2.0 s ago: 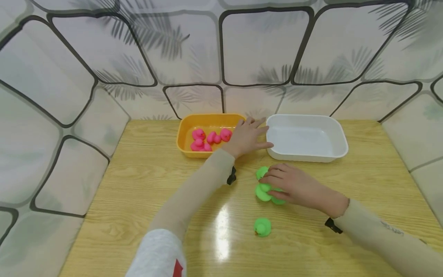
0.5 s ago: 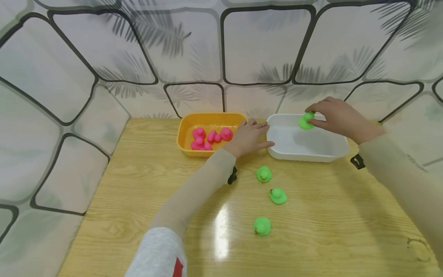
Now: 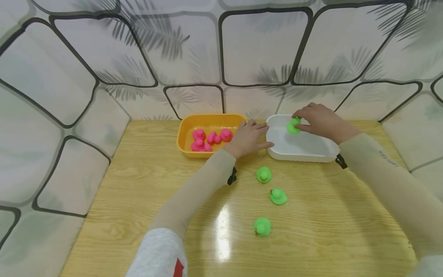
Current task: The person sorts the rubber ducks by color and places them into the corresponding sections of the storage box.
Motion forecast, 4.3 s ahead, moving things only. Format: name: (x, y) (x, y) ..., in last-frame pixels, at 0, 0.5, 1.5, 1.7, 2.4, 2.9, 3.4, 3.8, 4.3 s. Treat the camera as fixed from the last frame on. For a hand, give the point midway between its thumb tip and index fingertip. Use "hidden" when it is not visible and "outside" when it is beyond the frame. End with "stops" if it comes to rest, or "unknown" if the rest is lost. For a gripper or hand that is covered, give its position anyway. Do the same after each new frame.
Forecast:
green rubber duck: (294, 126) (291, 129) (286, 139) stops
green rubber duck: (278, 197) (278, 197) (278, 197) (278, 197) (278, 197) (278, 197) (278, 196) (280, 197) (289, 195)
right hand: (294, 124) (291, 127) (296, 136) (295, 145) (280, 186) (276, 193) (274, 195) (277, 196) (286, 193)

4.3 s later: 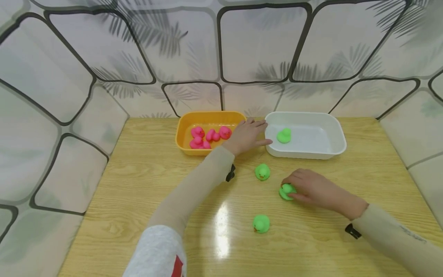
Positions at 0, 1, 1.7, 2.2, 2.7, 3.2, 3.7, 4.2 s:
green rubber duck: (287, 192) (306, 178) (313, 162) (318, 146) (317, 134) (317, 126) (316, 136) (316, 136)
right hand: (284, 190) (304, 178) (314, 162) (318, 146) (315, 134) (315, 126) (317, 126) (317, 133)

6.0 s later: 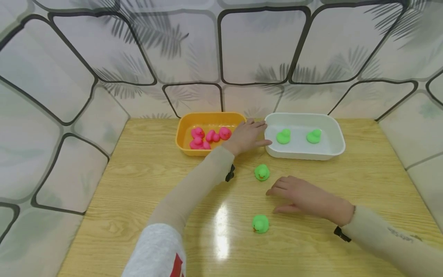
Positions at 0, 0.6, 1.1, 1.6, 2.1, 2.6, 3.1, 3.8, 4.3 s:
green rubber duck: (261, 224) (261, 224) (260, 225) (261, 223) (267, 217) (280, 206) (291, 191) (304, 157) (309, 139)
right hand: (270, 203) (258, 223) (256, 228) (256, 226) (263, 219) (275, 208) (287, 192) (300, 160) (306, 143)

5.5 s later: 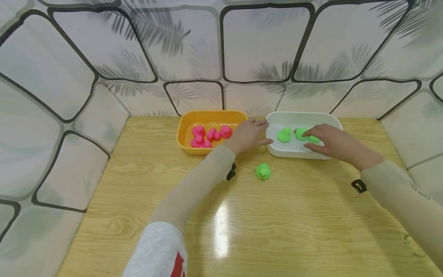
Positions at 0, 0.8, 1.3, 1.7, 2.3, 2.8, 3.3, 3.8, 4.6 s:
green rubber duck: (263, 172) (263, 172) (263, 172) (263, 173) (264, 175) (270, 177) (284, 169) (296, 152) (296, 146)
right hand: (304, 143) (289, 161) (273, 174) (264, 174) (264, 175) (270, 177) (285, 169) (298, 153) unknown

